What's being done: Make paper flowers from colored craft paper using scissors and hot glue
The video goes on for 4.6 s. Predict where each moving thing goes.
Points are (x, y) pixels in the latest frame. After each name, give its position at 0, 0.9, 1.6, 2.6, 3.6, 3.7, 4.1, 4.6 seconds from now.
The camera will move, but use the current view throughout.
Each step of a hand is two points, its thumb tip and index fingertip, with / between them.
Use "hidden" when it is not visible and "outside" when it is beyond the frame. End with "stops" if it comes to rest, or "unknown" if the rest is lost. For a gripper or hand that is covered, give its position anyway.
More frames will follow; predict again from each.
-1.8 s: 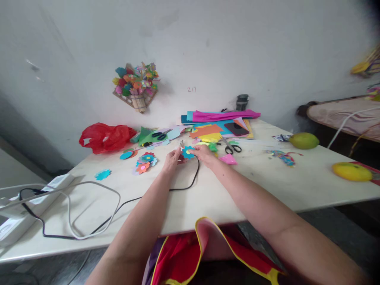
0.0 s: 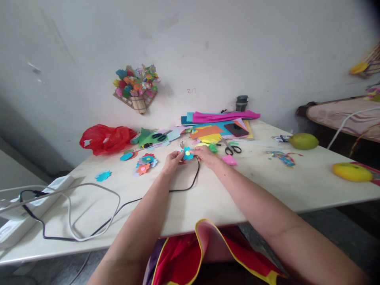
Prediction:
right hand: (188, 151)/(193, 155) (188, 155)/(191, 157) (189, 153)/(190, 155) (188, 154)/(190, 156) (189, 156)/(191, 157) (189, 156)/(191, 157) (190, 156)/(191, 157) (189, 153)/(186, 148)

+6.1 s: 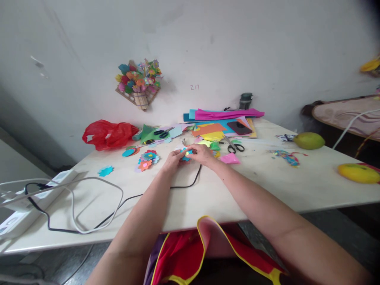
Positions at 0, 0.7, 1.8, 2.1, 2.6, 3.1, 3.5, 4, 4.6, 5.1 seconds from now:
right hand: (187, 155)/(185, 151) (186, 157)/(185, 148) (188, 148)/(192, 153) (189, 147)/(194, 152) (189, 148)/(193, 153) (189, 151)/(192, 154) (190, 154)/(192, 155) (190, 154)/(192, 156) (189, 153)/(192, 155) (187, 151)/(193, 153)

